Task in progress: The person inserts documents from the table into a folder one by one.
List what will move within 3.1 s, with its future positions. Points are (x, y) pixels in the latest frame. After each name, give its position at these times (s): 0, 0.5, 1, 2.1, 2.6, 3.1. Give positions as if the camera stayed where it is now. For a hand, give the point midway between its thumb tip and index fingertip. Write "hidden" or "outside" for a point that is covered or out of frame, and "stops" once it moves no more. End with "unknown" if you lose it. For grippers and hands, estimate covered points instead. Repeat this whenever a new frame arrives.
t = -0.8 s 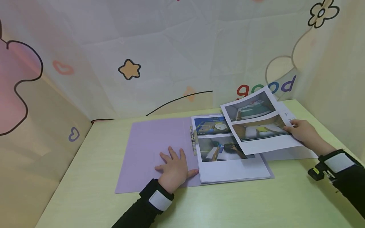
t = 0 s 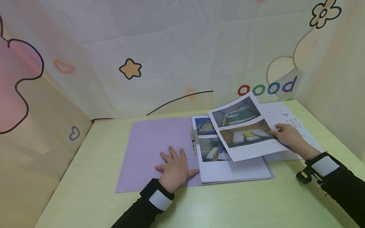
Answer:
sheet with two color photos: (243, 126) (235, 128) (230, 130) (225, 138) stops
right hand: (269, 129) (261, 130) (255, 132) (248, 142) (248, 144) (258, 143)

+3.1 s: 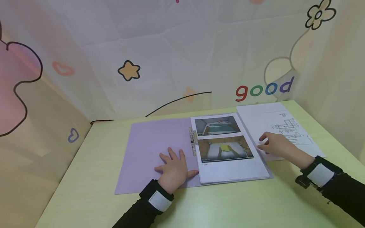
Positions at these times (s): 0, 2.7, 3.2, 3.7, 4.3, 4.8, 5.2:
sheet with technical drawing: (276, 128) hidden hidden (278, 125) (279, 122) (278, 117) (277, 115)

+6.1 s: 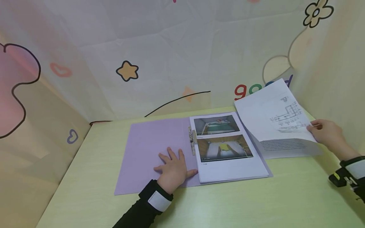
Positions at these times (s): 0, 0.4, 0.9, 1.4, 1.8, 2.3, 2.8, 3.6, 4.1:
sheet with technical drawing: (273, 112) (268, 113) (260, 116) (252, 118) (248, 119) (241, 122) (235, 125) (228, 138) (225, 141)
right hand: (304, 125) (298, 125) (290, 125) (281, 126) (277, 125) (269, 127) (262, 129) (255, 136) (251, 141)

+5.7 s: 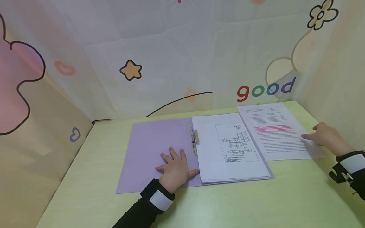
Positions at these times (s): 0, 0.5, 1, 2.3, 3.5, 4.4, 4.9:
text sheet with pink highlighting: (277, 129) (276, 129) (276, 129) (280, 122) (280, 118) (268, 119) (260, 121)

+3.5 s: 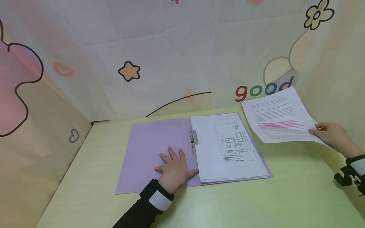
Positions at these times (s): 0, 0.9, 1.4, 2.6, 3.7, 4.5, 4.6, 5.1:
text sheet with pink highlighting: (278, 118) (266, 119) (258, 120) (242, 125) (230, 128) (225, 136) (224, 137) (222, 141)
right hand: (307, 129) (294, 129) (286, 129) (269, 132) (257, 133) (250, 138) (249, 138) (247, 144)

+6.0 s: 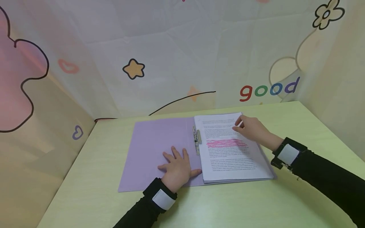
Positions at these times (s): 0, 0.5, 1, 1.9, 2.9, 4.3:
metal folder clip lever: (196, 136) (196, 136) (195, 135) (193, 134) (196, 143) (198, 149)
right hand: (234, 127) (206, 121) (195, 125) (192, 126) (194, 138) (202, 150)

